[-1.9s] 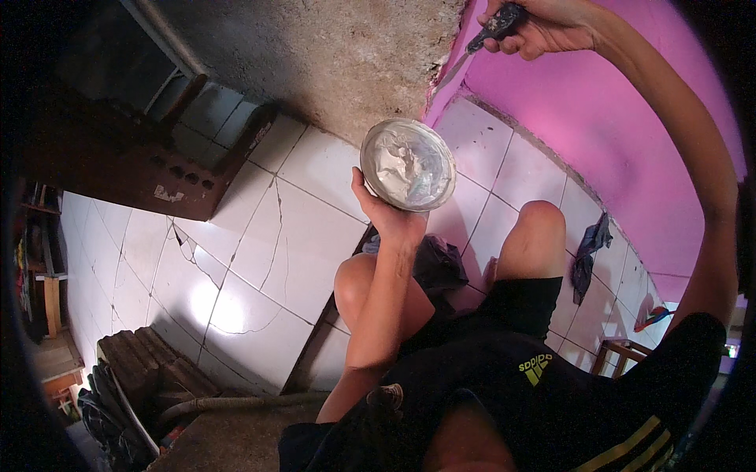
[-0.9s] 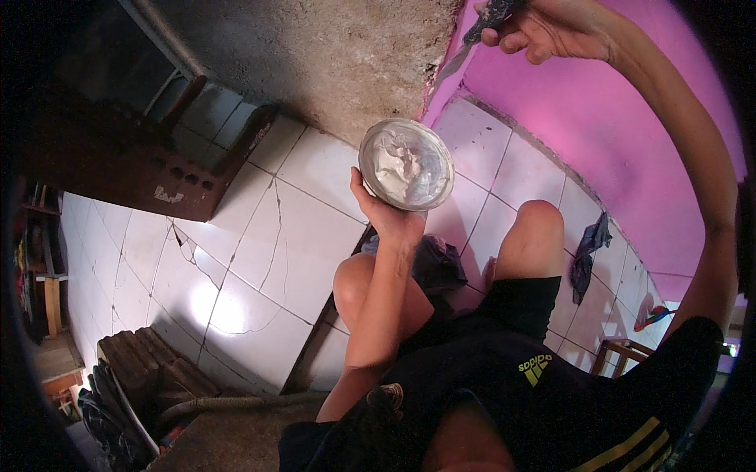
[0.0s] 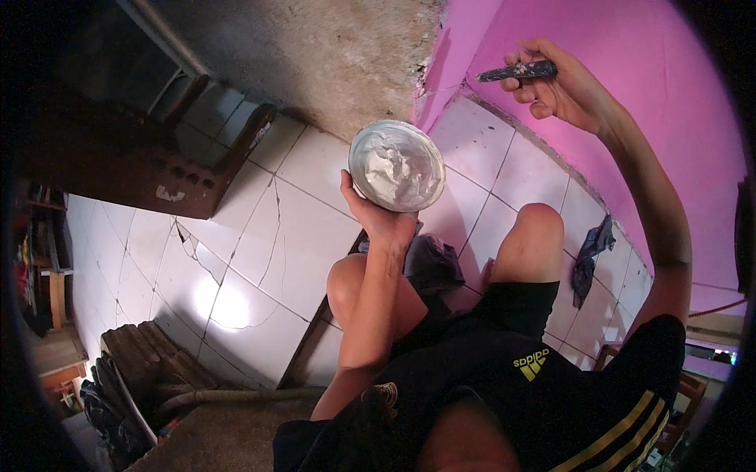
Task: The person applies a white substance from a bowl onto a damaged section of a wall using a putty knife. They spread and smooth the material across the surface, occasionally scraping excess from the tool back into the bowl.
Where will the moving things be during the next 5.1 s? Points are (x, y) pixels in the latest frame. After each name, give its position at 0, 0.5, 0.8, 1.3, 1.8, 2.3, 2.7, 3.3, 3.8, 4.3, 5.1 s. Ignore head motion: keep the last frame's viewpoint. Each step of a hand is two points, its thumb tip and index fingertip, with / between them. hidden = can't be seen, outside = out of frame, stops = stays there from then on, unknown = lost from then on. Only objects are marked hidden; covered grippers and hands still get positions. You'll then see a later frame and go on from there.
black-handled putty knife: (484, 77) (485, 65) (484, 53) (483, 40) (498, 44) (484, 61) (481, 65) (462, 43) (469, 37) (506, 50) (484, 87)
right hand: (525, 37)/(510, 62) (526, 25)/(511, 44) (529, 10)/(525, 35) outside/(518, 15) (547, 0)/(539, 26) (527, 16)/(511, 42) (521, 21)/(510, 51) outside/(490, 15) outside/(495, 7) (566, 9)/(544, 35) (534, 61)/(510, 82)

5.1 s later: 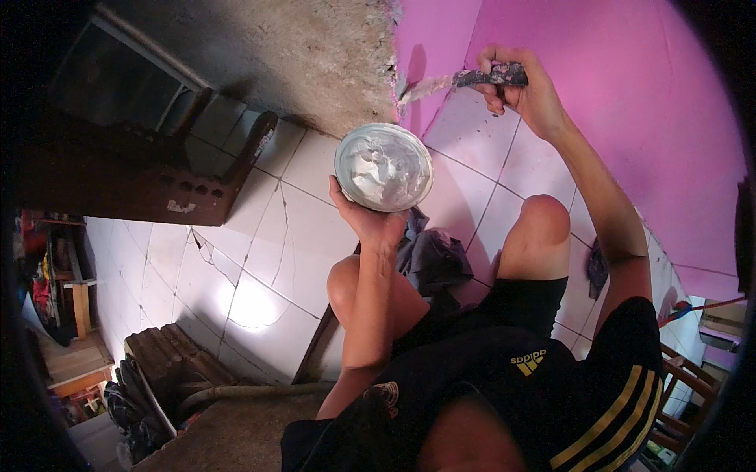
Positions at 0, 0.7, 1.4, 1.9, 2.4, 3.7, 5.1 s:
black-handled putty knife: (461, 79) (459, 60) (452, 62) (509, 78) (469, 105) (501, 138) (463, 88)
left hand: (332, 179)/(366, 148) (331, 179)/(365, 148) (332, 179)/(365, 147) (333, 177)/(366, 146) (328, 181)/(361, 150) (337, 177)/(368, 146) (318, 179)/(348, 147)
right hand: (511, 45)/(488, 71) (514, 20)/(487, 44) (511, 20)/(476, 50) (593, 65)/(550, 80) (540, 95)/(500, 110) (562, 165)/(529, 159) (498, 60)/(472, 90)

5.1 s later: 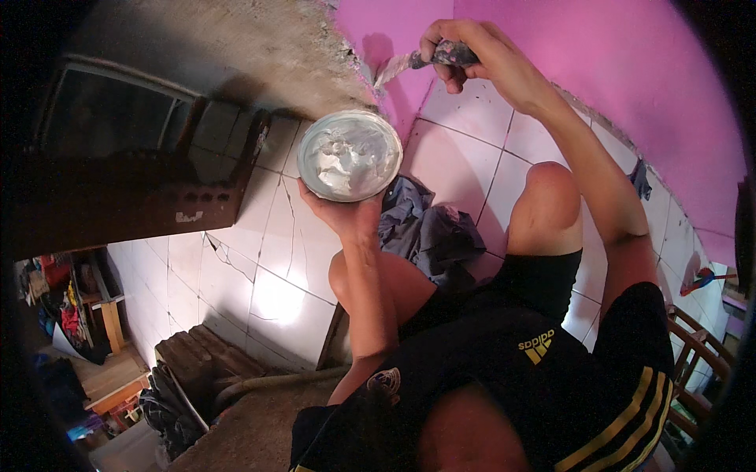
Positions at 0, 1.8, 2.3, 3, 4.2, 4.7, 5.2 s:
black-handled putty knife: (418, 59) (464, 61) (440, 81) (437, 73) (456, 94) (428, 94) (461, 102)
right hand: (449, 20)/(432, 59) (488, 58)/(476, 55) (471, 85)/(451, 78) (470, 79)/(447, 70) (503, 94)/(471, 91) (467, 95)/(444, 94) (503, 108)/(479, 104)

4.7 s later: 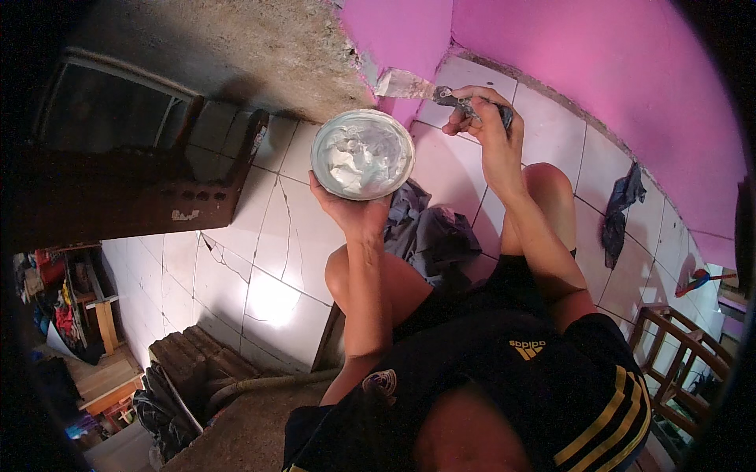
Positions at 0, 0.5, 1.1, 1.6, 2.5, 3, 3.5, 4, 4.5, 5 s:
black-handled putty knife: (442, 96) (472, 104) (435, 114) (454, 74) (417, 96) (407, 122) (405, 121) (384, 117) (392, 50) (451, 103)
left hand: (310, 171)/(341, 137) (310, 169)/(341, 137) (316, 169)/(344, 136) (322, 167)/(349, 133) (325, 165)/(354, 135) (326, 166)/(354, 135) (327, 165)/(354, 136) (326, 167)/(354, 134) (321, 168)/(352, 134) (310, 171)/(336, 139)
right hand: (479, 98)/(457, 96) (512, 112)/(489, 107) (443, 137)/(446, 124) (474, 63)/(472, 59) (432, 113)/(428, 97) (416, 149)/(413, 130) (414, 149)/(409, 133) (389, 143)/(381, 121) (383, 46)/(396, 40) (464, 120)/(460, 100)

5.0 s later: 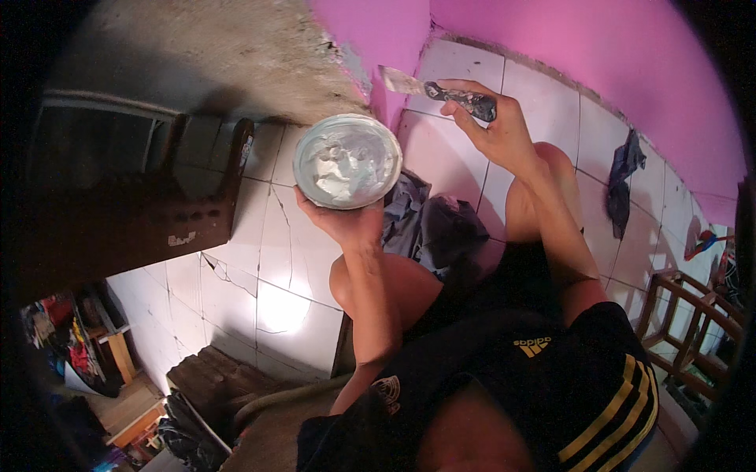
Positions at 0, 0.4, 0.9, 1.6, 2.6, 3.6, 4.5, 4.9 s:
black-handled putty knife: (433, 91) (425, 103) (416, 121) (419, 132) (430, 105) (428, 198) (511, 146) (466, 117)
right hand: (450, 107)/(443, 86) (446, 125)/(436, 104) (435, 153)/(428, 122) (436, 162)/(430, 134) (450, 104)/(455, 109) (473, 225)/(440, 212) (548, 168)/(527, 142) (500, 124)/(482, 108)

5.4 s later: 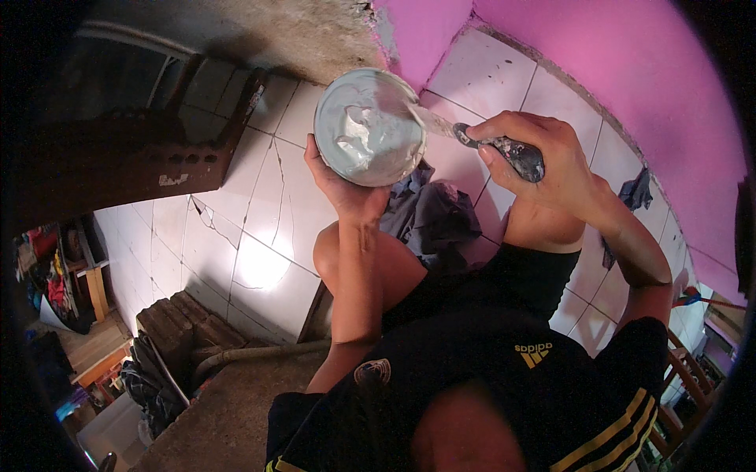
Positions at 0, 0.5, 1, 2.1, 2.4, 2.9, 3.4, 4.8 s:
round bowl of white putty: (370, 127) (376, 127) (374, 130) (384, 140) (353, 139) (332, 137) (330, 139) (373, 127)
black-handled putty knife: (464, 135) (489, 111) (476, 148) (476, 151) (460, 166) (461, 120) (417, 132) (426, 123)
left hand: (306, 136)/(348, 102) (309, 135)/(351, 103) (310, 136)/(351, 105) (323, 141)/(366, 115) (300, 151)/(333, 121) (285, 155)/(302, 123) (282, 155)/(301, 122) (322, 131)/(357, 103)
right hand: (489, 154)/(475, 131) (520, 115)/(510, 104) (506, 160)/(495, 147) (535, 152)/(502, 143) (515, 186)/(480, 163) (472, 145)/(449, 129) (428, 152)/(410, 139) (435, 146)/(419, 125)

